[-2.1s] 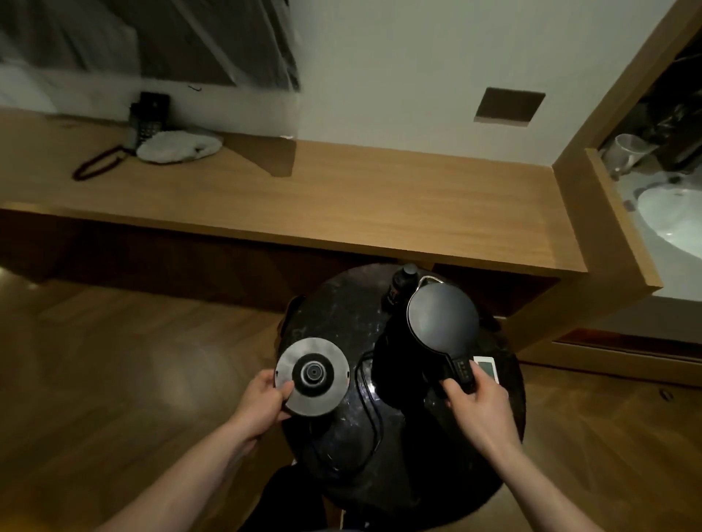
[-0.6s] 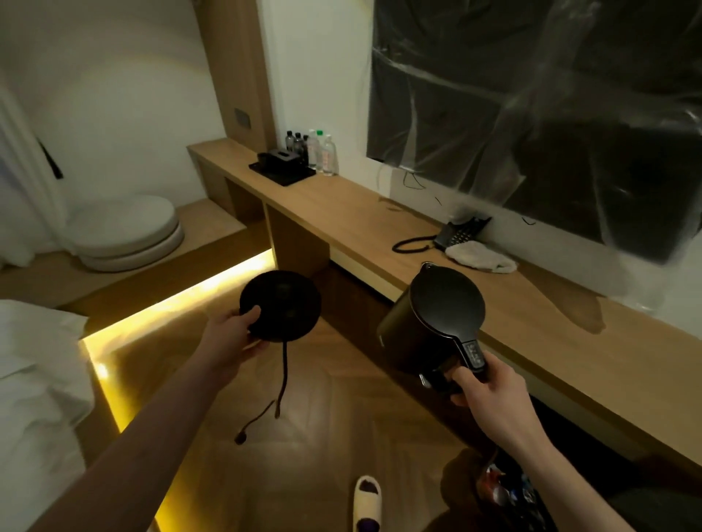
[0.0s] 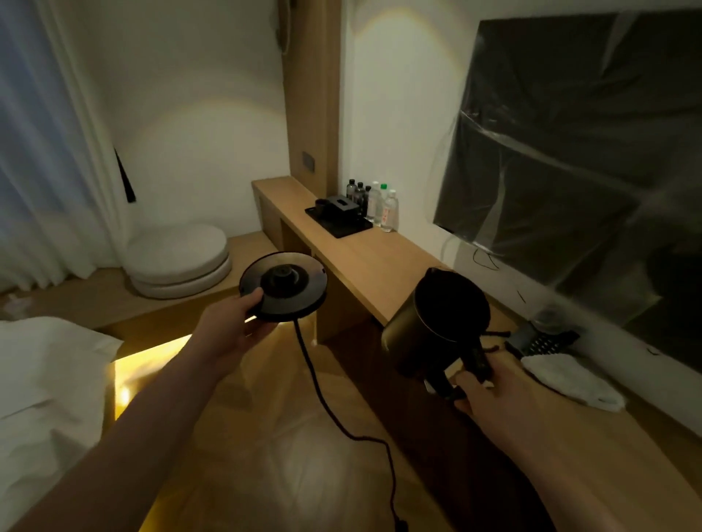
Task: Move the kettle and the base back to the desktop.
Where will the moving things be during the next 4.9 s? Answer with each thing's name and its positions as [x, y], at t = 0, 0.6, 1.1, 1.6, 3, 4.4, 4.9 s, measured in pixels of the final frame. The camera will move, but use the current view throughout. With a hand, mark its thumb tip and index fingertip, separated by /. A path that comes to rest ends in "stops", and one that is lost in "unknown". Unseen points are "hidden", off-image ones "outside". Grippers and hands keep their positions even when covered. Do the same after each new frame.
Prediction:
black electric kettle: [435, 322] [367, 221] [371, 170] [394, 154] [368, 198] [352, 200] [353, 205]
round kettle base with power cord: [283, 285] [287, 159] [301, 68] [352, 77] [352, 240] [344, 241] hidden
left hand: [262, 293]/[265, 293] [273, 165]/[279, 171] [292, 76]/[297, 79] [344, 87]/[347, 90] [347, 236]/[346, 238] [338, 237]/[346, 235] [341, 232]/[351, 229]
right hand: [459, 370]/[459, 363] [380, 253]/[378, 259] [380, 190]/[378, 195] [401, 176]/[400, 178] [367, 214]/[371, 218] [344, 218]/[346, 219] [350, 224]/[350, 225]

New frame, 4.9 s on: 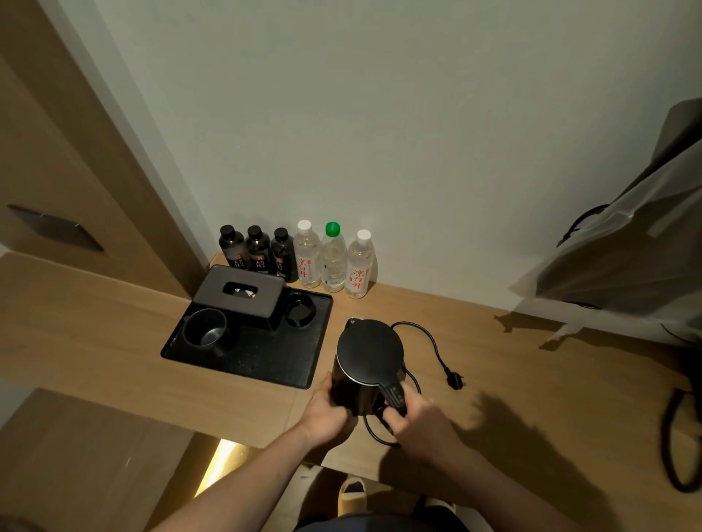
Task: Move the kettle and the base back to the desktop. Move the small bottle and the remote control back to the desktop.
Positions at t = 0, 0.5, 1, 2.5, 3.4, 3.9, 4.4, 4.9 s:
black electric kettle: [367, 364] [366, 366] [369, 362] [418, 290] [416, 290] [416, 290] [416, 290] hidden
left hand: [353, 416]/[348, 375] [365, 410]/[344, 381] [379, 407]/[352, 373] [438, 316]/[395, 321] [370, 410]/[382, 367] outside/[654, 504] outside outside
right hand: [389, 411]/[389, 411] [415, 397]/[429, 382] [419, 406]/[418, 393] [474, 385]/[484, 367] [449, 425]/[458, 388] outside outside unknown

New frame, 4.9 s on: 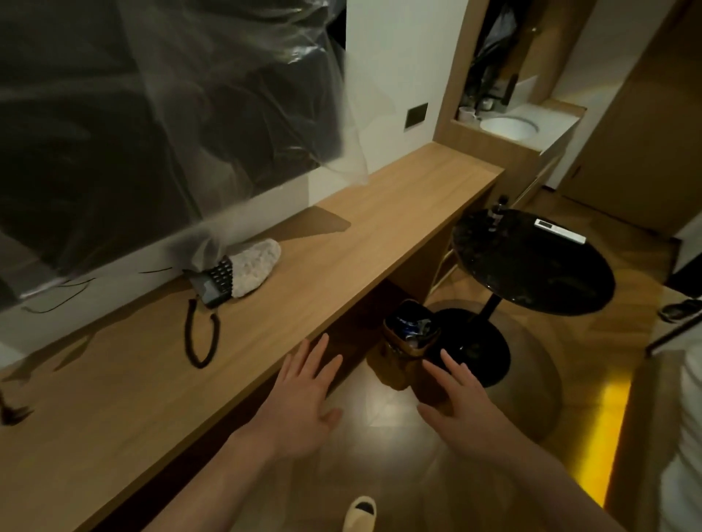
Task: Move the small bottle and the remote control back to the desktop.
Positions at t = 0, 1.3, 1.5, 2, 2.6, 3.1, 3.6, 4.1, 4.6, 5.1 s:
small dark bottle: [497, 214] [497, 214] [497, 214] [497, 214] [503, 215] [531, 246] [558, 252] [563, 281] [612, 386] [586, 455]
white remote control: [560, 230] [560, 230] [560, 230] [560, 230] [560, 230] [559, 230] [561, 246] [551, 258] [554, 317] [490, 361]
left hand: [345, 399]/[342, 344] [546, 272]/[541, 241] [544, 252]/[536, 223] [538, 212]/[523, 189] [525, 208]/[517, 201] [552, 228]/[548, 222] [576, 233]/[573, 226] [586, 260]/[583, 248] [646, 352]/[639, 342] [621, 425]/[621, 418]
right hand: [415, 399]/[423, 354] [612, 267]/[600, 244] [603, 252]/[592, 231] [595, 240]/[583, 227] [595, 241]/[578, 230] [584, 240]/[573, 224] [585, 257]/[577, 251] [584, 263]/[572, 258] [597, 314]/[585, 312] [530, 342]/[512, 350]

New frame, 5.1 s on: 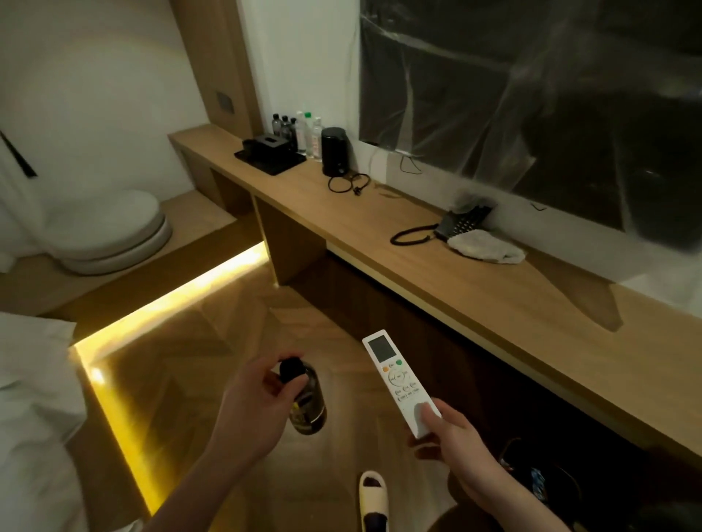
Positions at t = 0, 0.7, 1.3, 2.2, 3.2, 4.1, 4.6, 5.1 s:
small dark bottle: [303, 396] [269, 262] [216, 191] [245, 147] [297, 144] [320, 143] stops
white remote control: [400, 382] [335, 255] [280, 205] [298, 165] [311, 177] [319, 176] [317, 176] [313, 175]
left hand: [308, 378]/[308, 355] [265, 246]/[262, 226] [214, 176]/[213, 162] [245, 137]/[244, 129] [296, 138]/[300, 134] [319, 133]/[324, 130] stops
right hand: [417, 403]/[413, 401] [350, 253]/[343, 254] [279, 206]/[282, 202] [296, 163]/[299, 165] [305, 174]/[313, 175] [314, 174]/[318, 172] [312, 173]/[317, 172] [306, 175]/[311, 172]

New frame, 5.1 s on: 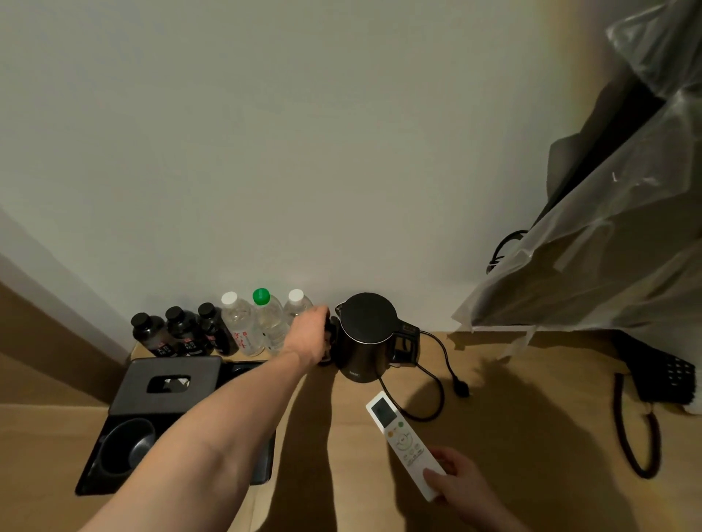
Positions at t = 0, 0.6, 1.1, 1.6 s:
white remote control: [405, 444] [444, 447] [484, 417] [463, 384]
left hand: [321, 334]/[327, 321] [327, 364]/[327, 331] [377, 339]/[338, 333] [369, 334]/[348, 334]
right hand: [423, 475]/[422, 457] [457, 481]/[458, 467] [497, 454]/[501, 443] [467, 413]/[477, 402]

